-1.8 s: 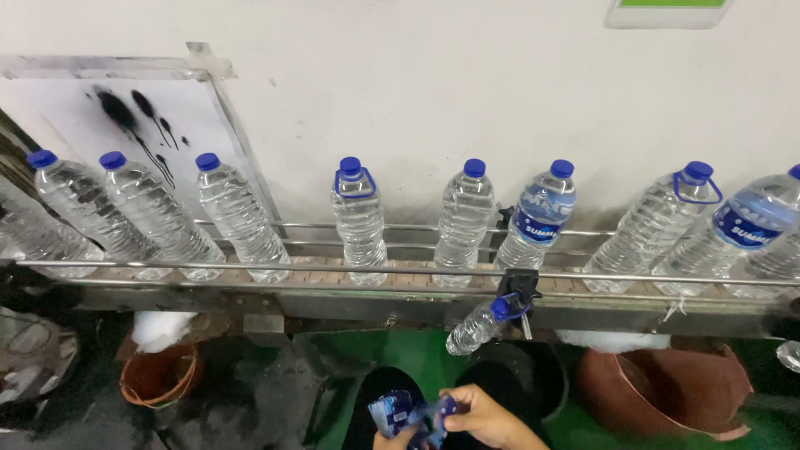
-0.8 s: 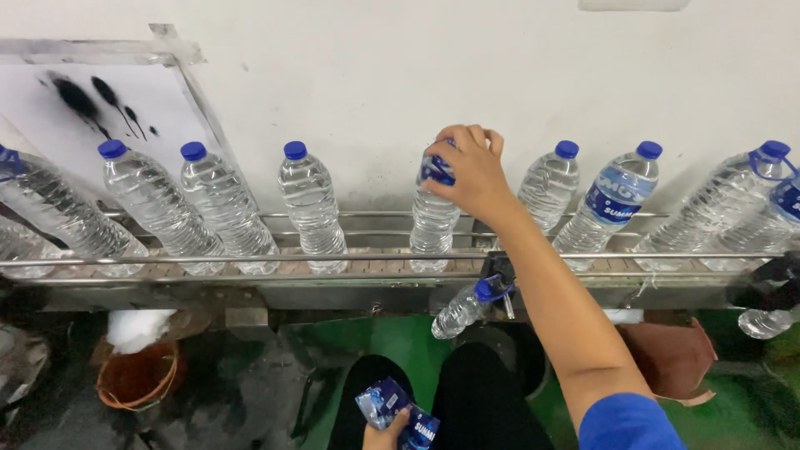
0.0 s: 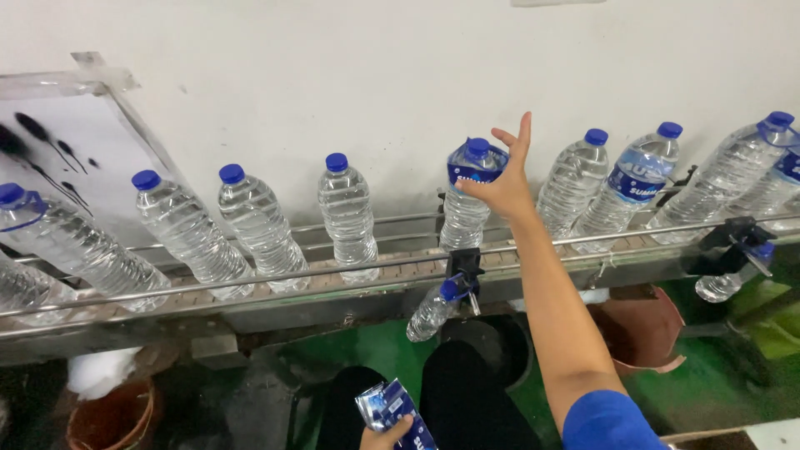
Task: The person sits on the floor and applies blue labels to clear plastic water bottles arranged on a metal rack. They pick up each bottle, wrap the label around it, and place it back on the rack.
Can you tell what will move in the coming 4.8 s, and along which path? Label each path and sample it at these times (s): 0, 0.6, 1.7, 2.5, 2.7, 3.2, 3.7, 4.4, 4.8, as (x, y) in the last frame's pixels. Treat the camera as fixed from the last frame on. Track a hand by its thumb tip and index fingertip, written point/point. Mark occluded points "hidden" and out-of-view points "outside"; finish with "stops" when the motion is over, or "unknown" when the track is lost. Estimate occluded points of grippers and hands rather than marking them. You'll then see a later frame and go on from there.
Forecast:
stack of blue labels: (395, 414) (393, 425) (379, 400) (379, 370) (375, 364) (398, 392) (399, 391) (382, 394) (400, 403)
blue label sleeve: (476, 169) (526, 186) (659, 179) (659, 179) (659, 179) (659, 179) (659, 179) hidden hidden
blue label sleeve: hidden hidden (388, 180) (646, 180) stops
blue label sleeve: hidden hidden hidden hidden (396, 360) (405, 169) (453, 180) (504, 194) (504, 194)
blue label sleeve: hidden hidden hidden hidden hidden hidden hidden (396, 375) (318, 180)
left hand: (412, 412)/(395, 407) (408, 417)/(391, 414) (390, 381)/(377, 378) (389, 354)/(376, 349) (394, 354)/(391, 346) (407, 376)/(394, 362) (413, 374)/(392, 371) (397, 375)/(396, 371) (406, 387)/(402, 378)
right hand: (456, 182)/(531, 116) (504, 199)/(573, 149) (405, 192)/(436, 140) (459, 242)/(514, 209) (400, 362)/(399, 360) (398, 186)/(406, 169) (434, 199)/(483, 144) (411, 373)/(408, 371) (360, 188)/(365, 172)

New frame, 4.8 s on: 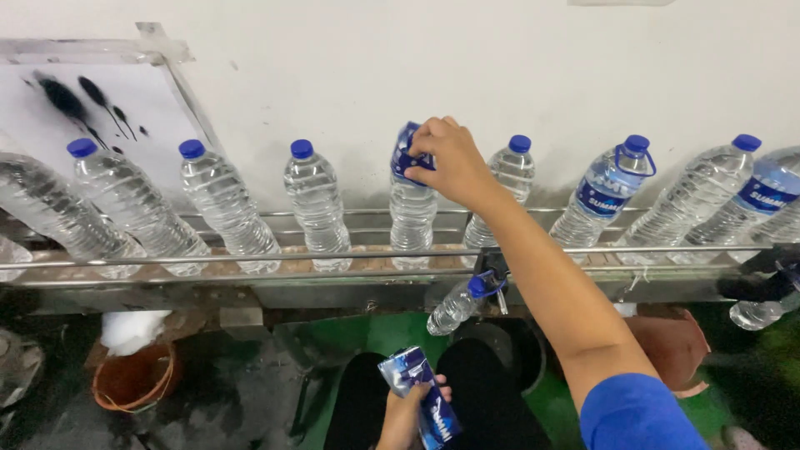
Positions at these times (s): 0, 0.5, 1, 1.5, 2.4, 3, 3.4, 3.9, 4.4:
stack of blue labels: (420, 392) (417, 393) (398, 383) (388, 394) (398, 391) (383, 391) (409, 399) (408, 397) (403, 390)
blue label sleeve: (411, 155) (459, 167) (772, 175) stops
blue label sleeve: hidden hidden hidden (394, 280) (464, 191) (537, 184) stops
blue label sleeve: hidden hidden hidden hidden hidden (404, 356) (383, 137) (447, 185) (577, 181)
left hand: (427, 377)/(423, 369) (427, 378)/(405, 376) (407, 369)/(394, 367) (390, 372)/(396, 369) (411, 377)/(391, 380) (396, 379)/(395, 373) (416, 388)/(404, 381) (419, 385)/(399, 383) (413, 381)/(409, 380)
right hand: (404, 176)/(410, 160) (439, 191)/(491, 129) (422, 325)/(429, 299) (417, 279)/(422, 286) (445, 206)/(502, 153) (411, 368)/(406, 367) (386, 158)/(392, 141) (427, 205)/(476, 156) (425, 381)/(432, 351)

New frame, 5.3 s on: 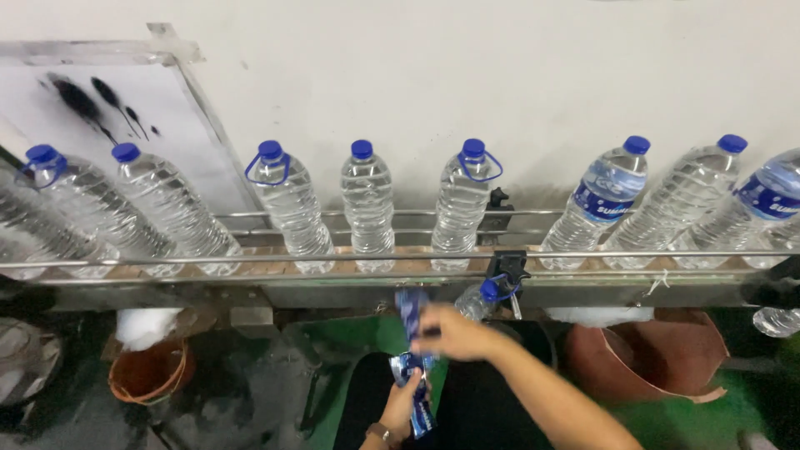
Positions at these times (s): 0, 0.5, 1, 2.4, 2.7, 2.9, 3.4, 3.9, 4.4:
stack of blue labels: (412, 387) (419, 391) (416, 384) (411, 385) (414, 382) (412, 384) (401, 366) (401, 383) (412, 394)
blue label sleeve: (414, 319) (401, 172) (668, 224) stops
blue label sleeve: hidden hidden hidden (411, 191) (461, 197) (493, 202) (583, 223) stops
blue label sleeve: hidden hidden hidden hidden hidden hidden hidden (437, 249) (471, 182)
left hand: (423, 371)/(427, 376) (423, 379)/(414, 375) (423, 376)/(418, 374) (420, 377)/(412, 370) (421, 377)/(412, 372) (418, 375)/(413, 371) (416, 355)/(409, 344) (413, 367)/(411, 362) (424, 377)/(405, 373)
right hand: (416, 340)/(411, 336) (401, 182)/(433, 132) (451, 236)/(500, 197) (398, 186)/(416, 132) (428, 189)/(483, 121) (451, 193)/(510, 141) (426, 340)/(426, 315) (436, 267)/(427, 262) (448, 186)/(490, 140)

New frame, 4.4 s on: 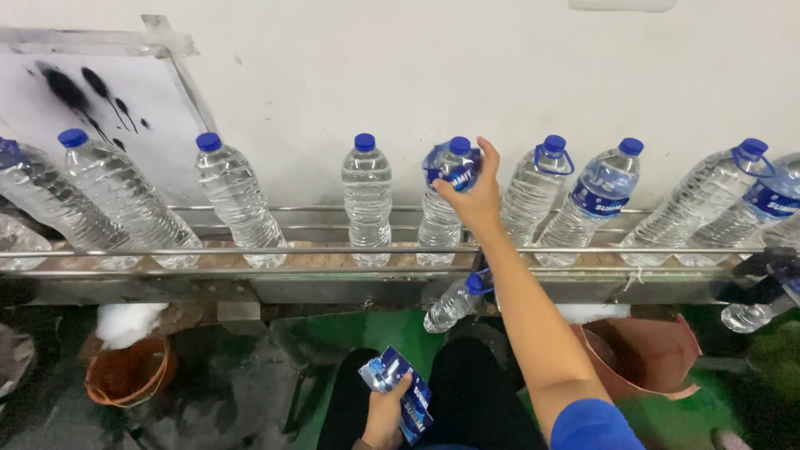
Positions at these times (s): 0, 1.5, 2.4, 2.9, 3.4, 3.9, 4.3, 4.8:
stack of blue labels: (398, 389) (388, 390) (380, 397) (380, 393) (362, 391) (382, 405) (382, 401) (346, 390)
blue label sleeve: (452, 169) (678, 189) (678, 189) (678, 189) hidden hidden hidden hidden
blue label sleeve: hidden (380, 189) (527, 181) stops
blue label sleeve: hidden hidden (352, 115) (401, 187) (651, 193) stops
blue label sleeve: hidden hidden hidden hidden (383, 366) (295, 135) (349, 191) (472, 192)
left hand: (409, 371)/(390, 369) (400, 377)/(383, 372) (390, 385)/(390, 374) (390, 384)/(376, 383) (370, 372)/(371, 373) (386, 390)/(385, 385) (385, 388)/(381, 386) (356, 370)/(357, 366)
right hand: (434, 183)/(474, 140) (367, 210)/(417, 149) (374, 151)/(378, 145) (396, 207)/(448, 161) (384, 374)/(387, 375) (315, 152)/(322, 139) (352, 199)/(402, 148) (367, 379)/(372, 377)

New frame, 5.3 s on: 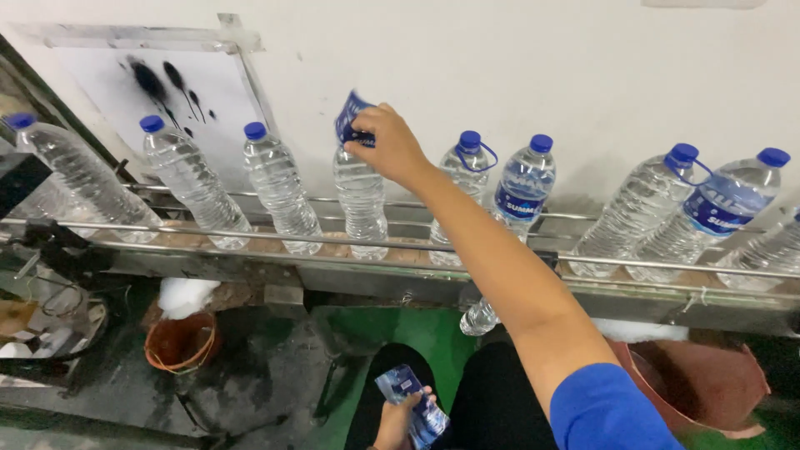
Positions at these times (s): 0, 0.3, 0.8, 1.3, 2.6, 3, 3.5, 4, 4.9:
stack of blue labels: (411, 401) (409, 395) (378, 364) (388, 384) (405, 411) (401, 415) (385, 430) (363, 431) (421, 392)
blue label sleeve: (355, 122) (385, 166) (604, 245) stops
blue label sleeve: hidden hidden hidden (335, 172) (416, 236) stops
left hand: (419, 387)/(413, 384) (416, 386)/(405, 386) (389, 350)/(384, 345) (393, 366)/(397, 366) (415, 402)/(418, 391) (413, 405)/(412, 400) (400, 421)/(397, 410) (376, 421)/(370, 419) (439, 383)/(433, 374)
right hand: (349, 141)/(361, 139) (367, 188)/(399, 134) (387, 344)/(387, 316) (328, 214)/(334, 208) (505, 264)/(511, 253) (524, 250)/(527, 257) (530, 247)/(535, 250) (526, 249)/(531, 247) (468, 396)/(460, 383)

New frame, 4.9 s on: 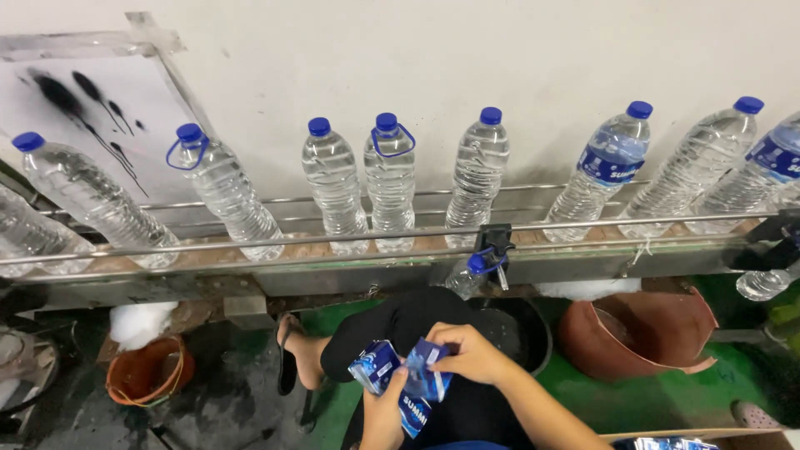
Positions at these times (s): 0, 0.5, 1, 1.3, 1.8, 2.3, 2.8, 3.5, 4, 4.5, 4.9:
stack of blue labels: (388, 379) (394, 377) (399, 375) (402, 375) (396, 403) (394, 398) (394, 399) (406, 372) (423, 343) (413, 322) (420, 326)
blue label sleeve: (429, 369) (473, 81) (510, 87) (537, 125) (766, 74) stops
blue label sleeve: hidden hidden hidden hidden hidden hidden hidden hidden (483, 222) (551, 117) (596, 117)
right hand: (427, 374)/(419, 363) (437, 153)/(443, 130) (471, 158)/(530, 90) (496, 175)/(567, 123) (469, 306)/(472, 297) (451, 298)/(448, 286) (448, 293)/(446, 280) (456, 324)/(463, 301) (484, 252)/(486, 247) (532, 137)/(588, 89) (577, 133)/(632, 90)

